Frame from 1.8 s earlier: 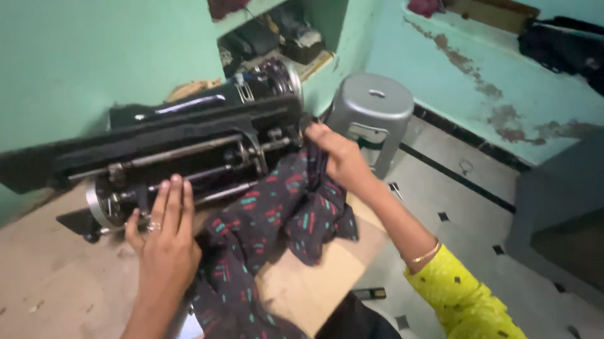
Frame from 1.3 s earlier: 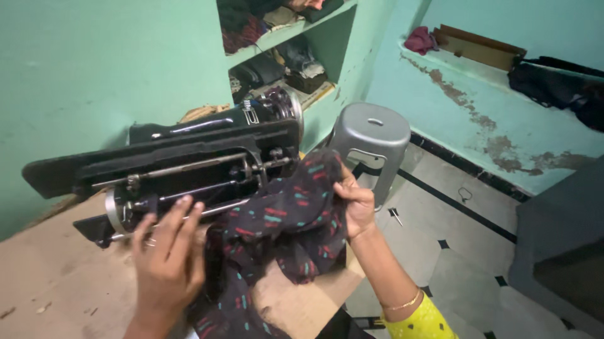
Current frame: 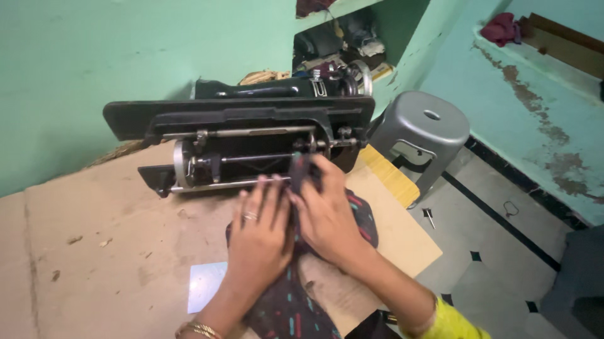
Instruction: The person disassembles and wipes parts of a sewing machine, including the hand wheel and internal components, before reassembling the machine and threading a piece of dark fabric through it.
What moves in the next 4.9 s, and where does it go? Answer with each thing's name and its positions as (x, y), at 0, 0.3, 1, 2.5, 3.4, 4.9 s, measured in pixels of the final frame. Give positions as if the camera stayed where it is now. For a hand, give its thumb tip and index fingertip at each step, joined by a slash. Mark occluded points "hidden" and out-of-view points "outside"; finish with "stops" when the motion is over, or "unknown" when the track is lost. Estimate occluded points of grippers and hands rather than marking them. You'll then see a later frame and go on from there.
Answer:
dark patterned cloth: (297, 254) (293, 246) (296, 254) (301, 247) (299, 252) (304, 240)
left hand: (290, 227)/(282, 193) (278, 221)/(269, 216) (285, 222)/(286, 188) (282, 219)/(262, 198) (280, 219)/(265, 201) (180, 194)/(176, 178)
right hand: (299, 199)/(300, 173) (267, 177)/(264, 160) (292, 173)/(277, 154) (252, 192)/(232, 163) (250, 194)/(231, 162) (235, 289)/(217, 261)

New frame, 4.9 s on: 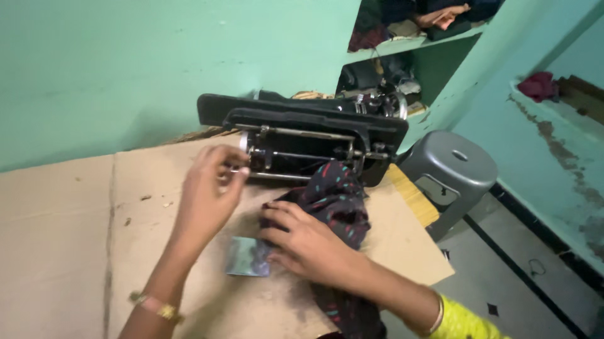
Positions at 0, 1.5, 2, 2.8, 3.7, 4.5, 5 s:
black sewing machine: (307, 127) (317, 144) (321, 145) (340, 139) (330, 149) (318, 134) (312, 125)
dark patterned cloth: (335, 226) (368, 191) stops
left hand: (246, 170)/(244, 157) (305, 135)/(314, 109) (307, 149)/(315, 129) (329, 196)/(306, 185) (304, 129)/(307, 93) (285, 117)/(279, 90) (283, 114)/(278, 86)
right hand: (273, 256)/(263, 230) (309, 132)/(283, 116) (317, 131)/(289, 114) (321, 111)/(312, 95) (445, 141)/(486, 117) (413, 103)/(426, 87) (393, 63)/(395, 46)

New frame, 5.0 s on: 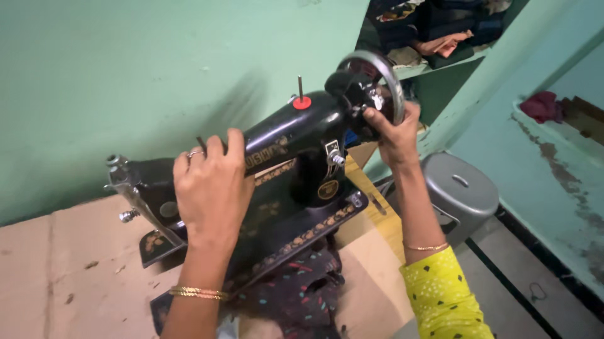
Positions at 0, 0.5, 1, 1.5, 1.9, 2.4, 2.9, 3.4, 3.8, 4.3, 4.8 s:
black sewing machine: (274, 179) (275, 170) (269, 164) (272, 173) (276, 174) (267, 189) stops
dark patterned cloth: (297, 287) (297, 287) (343, 330) (364, 277) (282, 283) (323, 267) (311, 255) (315, 261) (313, 269) (311, 293) (280, 290)
left hand: (240, 169)/(230, 142) (241, 164)/(232, 141) (236, 148)/(229, 133) (234, 156)/(236, 138) (239, 151)/(241, 138) (285, 263)/(274, 202) outside/(294, 309) (307, 317)/(298, 292) (303, 328)/(295, 308) outside/(268, 330) (71, 274)/(73, 268)
right hand: (366, 112)/(370, 92) (378, 162)/(409, 128) (344, 305)/(317, 283) (369, 244)/(373, 223) (232, 300)/(218, 279) (299, 251)/(294, 229) (296, 239)/(294, 221) (291, 246)/(288, 227) (294, 249)/(291, 230) (283, 260)/(282, 240) (256, 228)/(249, 209)

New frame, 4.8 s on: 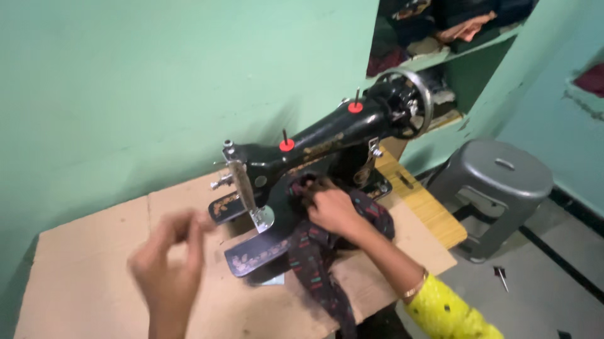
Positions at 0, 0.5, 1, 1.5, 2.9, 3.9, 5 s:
dark patterned cloth: (330, 240) (328, 250) (333, 272) (275, 276) (265, 229) (263, 242) (295, 236)
left hand: (194, 217)/(193, 215) (221, 198)/(220, 191) (216, 201)/(212, 188) (253, 221)/(234, 204) (227, 158)/(229, 144) (208, 175)/(201, 166) (244, 162)/(230, 135)
right hand: (306, 201)/(299, 187) (334, 220)/(326, 211) (303, 256)/(300, 249) (258, 212)/(252, 197) (254, 152)/(243, 139) (255, 149)/(248, 133) (270, 161)/(243, 146)

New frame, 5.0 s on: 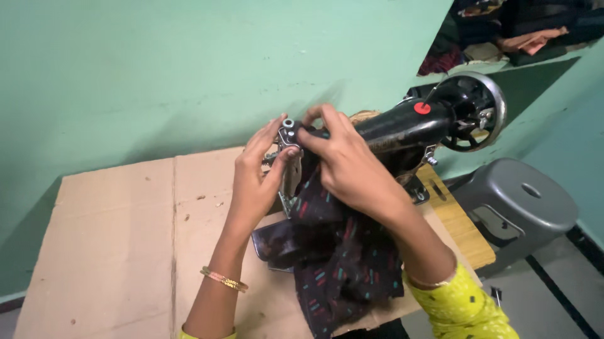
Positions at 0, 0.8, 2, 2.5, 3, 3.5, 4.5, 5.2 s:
dark patterned cloth: (340, 240) (346, 241) (347, 252) (368, 240) (354, 268) (342, 266) (318, 250) (327, 251)
left hand: (293, 148)/(283, 116) (293, 152)/(284, 120) (290, 156)/(282, 120) (274, 160)/(248, 123) (241, 164)/(239, 146) (244, 181)/(245, 171) (251, 185)/(255, 181) (241, 179)/(258, 180)
right hand: (325, 153)/(299, 131) (330, 162)/(298, 137) (330, 176)/(301, 142) (378, 162)/(333, 141) (373, 200)/(336, 173) (309, 216)/(300, 191) (268, 215)/(264, 178) (269, 213)/(265, 174)

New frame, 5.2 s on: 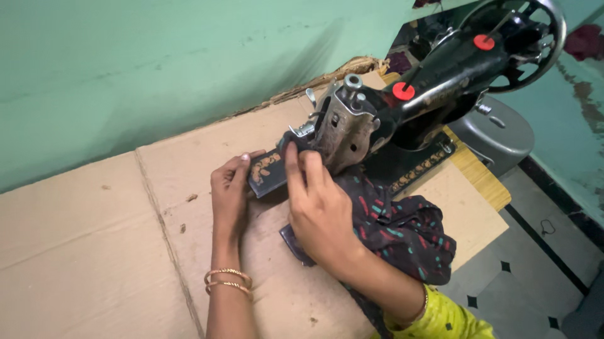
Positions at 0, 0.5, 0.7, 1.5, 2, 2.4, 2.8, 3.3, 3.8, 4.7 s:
dark patterned cloth: (392, 226) (391, 228) (396, 235) (409, 251) (402, 256) (399, 253) (401, 254) (402, 243) (381, 239) (472, 156)
left hand: (247, 155)/(264, 154) (243, 156)/(262, 153) (245, 155)/(264, 154) (266, 167)/(260, 149) (299, 184)/(286, 161) (299, 186)/(294, 170) (257, 165)/(243, 140) (263, 165)/(263, 144) (247, 172)/(239, 150) (441, 91)/(441, 47)
right hand: (303, 193)/(293, 146) (301, 195)/(288, 149) (307, 210)/(287, 169) (346, 240)/(324, 209) (363, 211)/(341, 194) (357, 207)/(330, 189) (375, 208)/(343, 191) (374, 185)/(349, 160) (328, 159)/(319, 132) (449, 120)/(462, 76)

